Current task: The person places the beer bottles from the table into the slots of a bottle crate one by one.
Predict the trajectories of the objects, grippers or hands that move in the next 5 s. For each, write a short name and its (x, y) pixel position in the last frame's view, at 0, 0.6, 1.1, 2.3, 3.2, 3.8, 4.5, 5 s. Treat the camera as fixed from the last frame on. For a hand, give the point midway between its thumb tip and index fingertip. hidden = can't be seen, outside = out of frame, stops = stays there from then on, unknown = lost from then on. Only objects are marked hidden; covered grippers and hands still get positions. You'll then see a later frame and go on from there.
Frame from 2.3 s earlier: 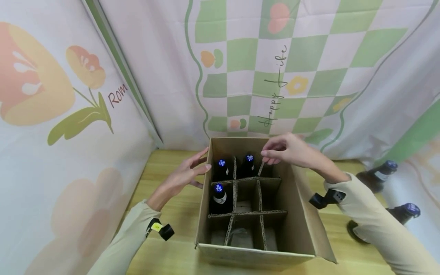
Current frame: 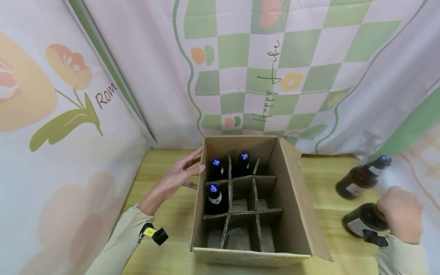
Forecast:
brown beer bottle with blue cap: (352, 199) (332, 188) (321, 172) (322, 171) (323, 173) (329, 171) (344, 164) (345, 145)

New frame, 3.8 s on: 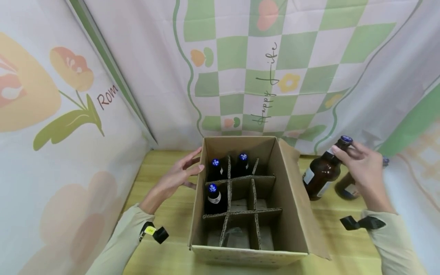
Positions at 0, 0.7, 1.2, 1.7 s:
brown beer bottle with blue cap: (324, 170) (338, 162) (335, 142) hidden
right hand: (351, 144) (365, 133) (367, 113) unknown

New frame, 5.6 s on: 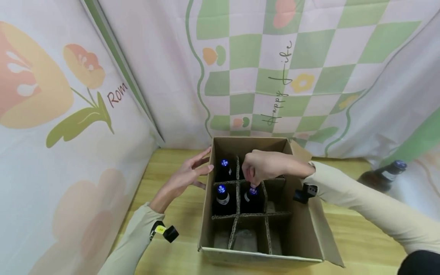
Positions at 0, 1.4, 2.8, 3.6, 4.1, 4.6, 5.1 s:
right hand: (263, 185) (275, 156) (318, 139) (346, 142) (401, 135) (411, 159) (399, 158)

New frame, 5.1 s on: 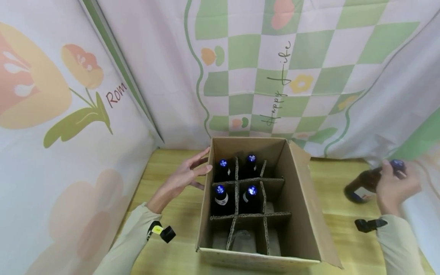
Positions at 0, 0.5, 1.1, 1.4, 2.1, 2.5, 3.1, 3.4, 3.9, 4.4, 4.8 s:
brown beer bottle with blue cap: (371, 183) (369, 181) (365, 179) (361, 180) (357, 173) (352, 160) (345, 147) (348, 144) (323, 160) (287, 172) (270, 189)
right hand: (398, 159) (398, 158) (389, 157) (386, 159) (387, 140) (380, 121) (379, 102) (371, 102) (340, 117) (299, 137) (277, 159)

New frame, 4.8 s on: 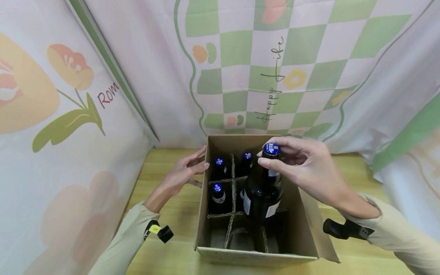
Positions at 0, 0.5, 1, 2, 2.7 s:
brown beer bottle with blue cap: (263, 188) (254, 200) (251, 216) (247, 230) (245, 239)
right hand: (271, 157) (260, 175) (256, 192) (253, 220) (260, 215)

